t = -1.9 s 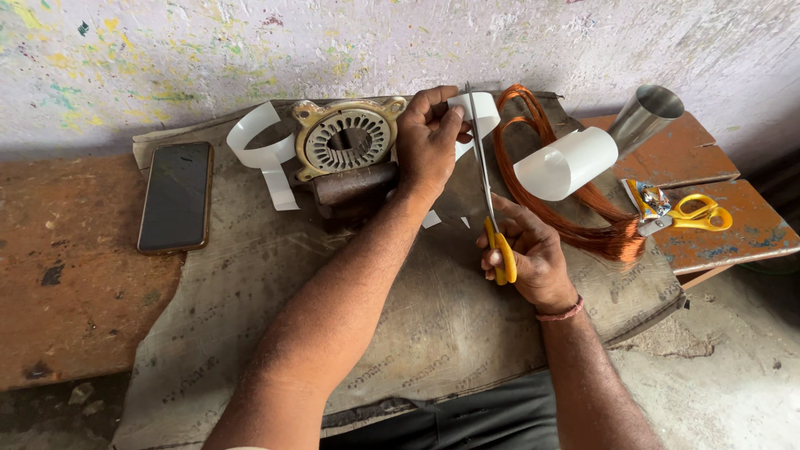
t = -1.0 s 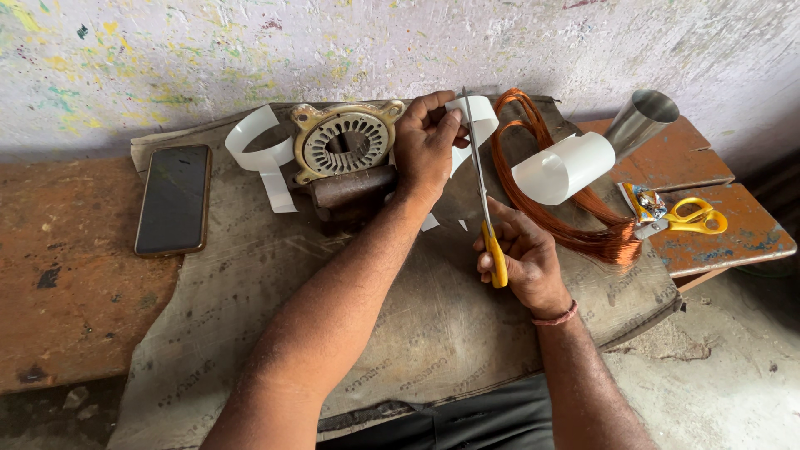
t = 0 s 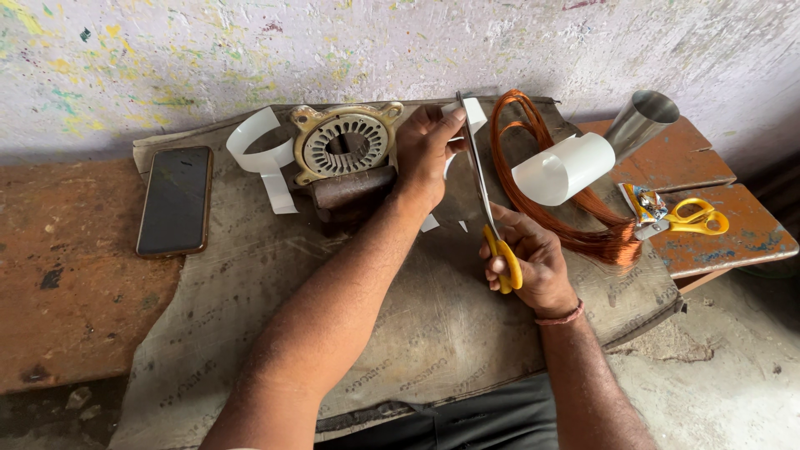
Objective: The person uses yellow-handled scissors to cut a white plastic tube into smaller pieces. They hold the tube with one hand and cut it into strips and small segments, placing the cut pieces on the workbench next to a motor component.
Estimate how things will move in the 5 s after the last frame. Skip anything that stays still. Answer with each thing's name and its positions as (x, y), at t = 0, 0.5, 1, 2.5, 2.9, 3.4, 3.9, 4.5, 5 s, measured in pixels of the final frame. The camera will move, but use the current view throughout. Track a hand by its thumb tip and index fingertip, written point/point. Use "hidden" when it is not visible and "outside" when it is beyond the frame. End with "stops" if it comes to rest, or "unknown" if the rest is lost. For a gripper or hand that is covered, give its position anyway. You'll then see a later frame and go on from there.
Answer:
large yellow-handled scissors: (486, 212) (488, 215) (522, 202) (494, 211) (490, 209) (487, 209) (488, 211) (488, 212) (513, 204)
curled white plastic strip: (474, 114) (505, 112) (420, 126) (481, 108) (486, 113) (487, 113) (490, 115) (462, 150) (462, 150)
small white plastic piece: hidden hidden hidden hidden hidden hidden hidden (458, 110) (456, 165)
left hand: (459, 113)/(453, 114) (458, 115)/(455, 113) (459, 162)/(465, 156) (461, 110)/(460, 96) (463, 114)/(461, 103) (462, 115)/(460, 104) (462, 115)/(459, 104) (463, 117)/(458, 103) (469, 174)/(455, 168)
right hand: (493, 260)/(491, 208) (500, 264)/(493, 214) (528, 248)/(524, 198) (510, 248)/(491, 208) (490, 254)/(488, 207) (486, 257)/(491, 200) (487, 257)/(491, 201) (487, 258)/(493, 201) (510, 240)/(517, 193)

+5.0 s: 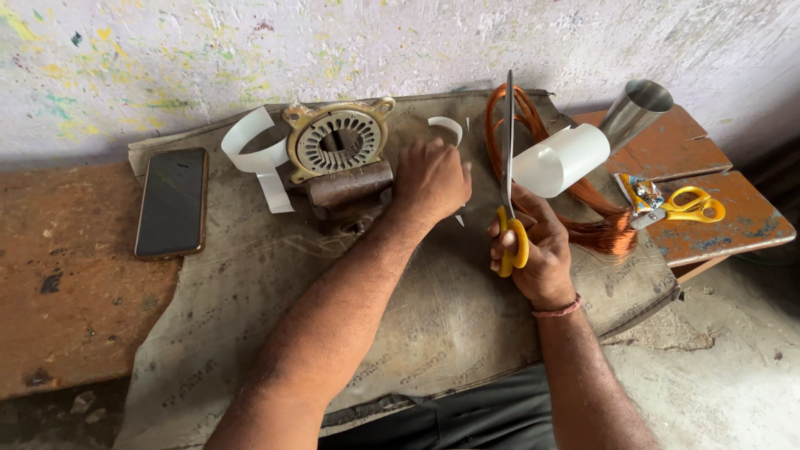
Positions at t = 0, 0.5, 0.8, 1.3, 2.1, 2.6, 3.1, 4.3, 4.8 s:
large yellow-handled scissors: (508, 198) (519, 192) (507, 200) (504, 202) (494, 205) (489, 204) (491, 206) (491, 206) (512, 201)
curled white plastic strip: (448, 125) (491, 115) (478, 101) (446, 113) (464, 120) (486, 120) (514, 115) (499, 117) (506, 80)
small white plastic piece: (449, 159) (449, 204) stops
left hand: (463, 168)/(449, 163) (466, 140)/(473, 128) (458, 121)/(454, 101) (453, 117)/(448, 113) (466, 112)/(465, 123) (468, 102)/(457, 116) (466, 105)/(453, 119) (465, 106)/(450, 125) (464, 88)/(462, 95)
right hand: (505, 234)/(511, 186) (515, 237)/(516, 183) (542, 248)/(496, 196) (539, 244)/(491, 199) (513, 249)/(487, 204) (486, 255)/(492, 192) (483, 259)/(491, 195) (486, 260)/(493, 196) (511, 250)/(505, 188)

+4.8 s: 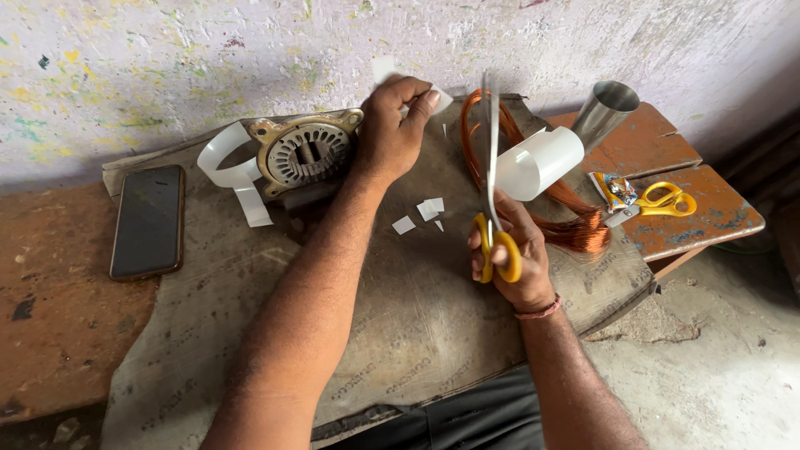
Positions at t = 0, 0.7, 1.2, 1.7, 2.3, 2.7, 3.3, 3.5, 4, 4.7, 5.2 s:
large yellow-handled scissors: (490, 204) (473, 209) (471, 207) (469, 206) (467, 206) (467, 206) (466, 207) (466, 209) (478, 210) (481, 206) (472, 209)
curled white plastic strip: (434, 98) (429, 76) (459, 101) (464, 109) (459, 110) (462, 110) (464, 107) (453, 108) (469, 106) (433, 108) (421, 85)
left hand: (437, 95)/(436, 102) (422, 85)/(417, 70) (431, 100)/(429, 84) (439, 107)/(437, 96) (438, 107)/(436, 97) (438, 108)/(436, 98) (438, 106)/(432, 101) (435, 106)/(430, 108) (440, 110)/(433, 112) (428, 108)/(425, 95) (415, 94)/(410, 77)
right hand: (491, 253)/(484, 192) (517, 248)/(472, 208) (486, 254)/(469, 203) (465, 257)/(466, 200) (463, 258)/(466, 200) (463, 258)/(466, 200) (466, 260)/(466, 201) (469, 266)/(465, 205) (487, 263)/(478, 207) (514, 248)/(479, 202) (511, 243)/(467, 216)

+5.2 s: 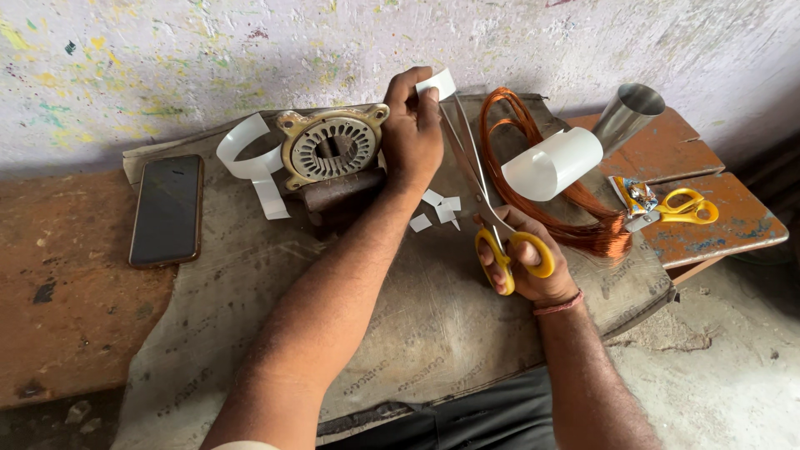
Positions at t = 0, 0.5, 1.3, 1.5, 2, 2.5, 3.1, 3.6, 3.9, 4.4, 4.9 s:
large yellow-handled scissors: (488, 211) (483, 210) (479, 210) (480, 210) (481, 211) (482, 213) (507, 203) (491, 216) (484, 212) stops
curled white plastic strip: (439, 85) (466, 107) (478, 111) (478, 111) (477, 110) (488, 106) (419, 136) (440, 89) (448, 94) (466, 108) (474, 104)
left hand: (432, 94)/(428, 76) (447, 108)/(446, 96) (448, 110)/(448, 100) (448, 111)/(447, 100) (450, 109)/(446, 103) (449, 106)/(441, 111) (449, 159)/(453, 154) (436, 99)/(437, 90) (436, 103)/(440, 79) (448, 109)/(446, 93) (451, 108)/(448, 99)
right hand: (527, 247)/(481, 218) (493, 255)/(482, 204) (480, 261)/(482, 199) (478, 261)/(480, 199) (482, 262)/(481, 199) (487, 266)/(481, 202) (515, 246)/(508, 191) (547, 257)/(481, 215) (527, 249)/(478, 214) (492, 259)/(479, 207) (479, 264)/(480, 198)

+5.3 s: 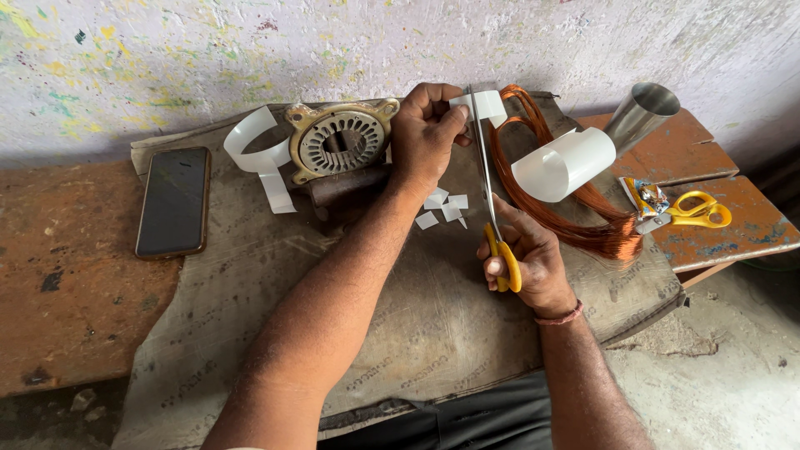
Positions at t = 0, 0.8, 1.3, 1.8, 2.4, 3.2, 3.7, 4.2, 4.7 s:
large yellow-handled scissors: (490, 210) (490, 211) (492, 211) (499, 212) (511, 205) (496, 209) (492, 210) stops
curled white plastic strip: (485, 105) (483, 106) (477, 106) (468, 105) (463, 100) (458, 92) (479, 106) stops
left hand: (463, 107)/(460, 96) (462, 108)/(459, 97) (462, 106)/(457, 110) (460, 105)/(452, 109) (461, 141)/(467, 134) (450, 96)/(447, 79) (460, 106)/(460, 94) stops
right hand: (487, 266)/(491, 199) (485, 266)/(490, 200) (493, 267)/(491, 204) (507, 267)/(498, 204) (522, 252)/(510, 194) (530, 251)/(489, 216) (494, 261)/(492, 198) (486, 265)/(490, 200) (485, 265)/(489, 200)

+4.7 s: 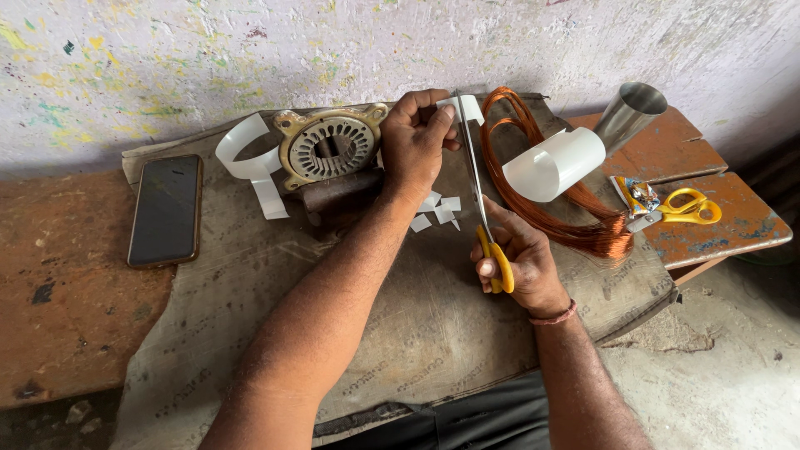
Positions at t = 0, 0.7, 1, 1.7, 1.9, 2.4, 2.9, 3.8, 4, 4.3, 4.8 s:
large yellow-handled scissors: (481, 211) (481, 212) (482, 213) (482, 217) (507, 206) (501, 211) (492, 216) (486, 210) stops
curled white plastic strip: (468, 109) (471, 107) (469, 106) (480, 108) (471, 104) (451, 94) (457, 86) (478, 111) stops
left hand: (450, 109)/(449, 98) (451, 108)/(449, 98) (451, 109)/(447, 100) (448, 109)/(442, 111) (465, 132)/(461, 133) (456, 114)/(455, 105) (445, 98)/(446, 85) (456, 113)/(459, 109) stops
right hand: (478, 267)/(481, 201) (477, 268)/(482, 201) (480, 268)/(482, 202) (492, 271)/(484, 207) (513, 256)/(504, 196) (537, 259)/(497, 204) (539, 255)/(480, 219) (486, 263)/(485, 196) stops

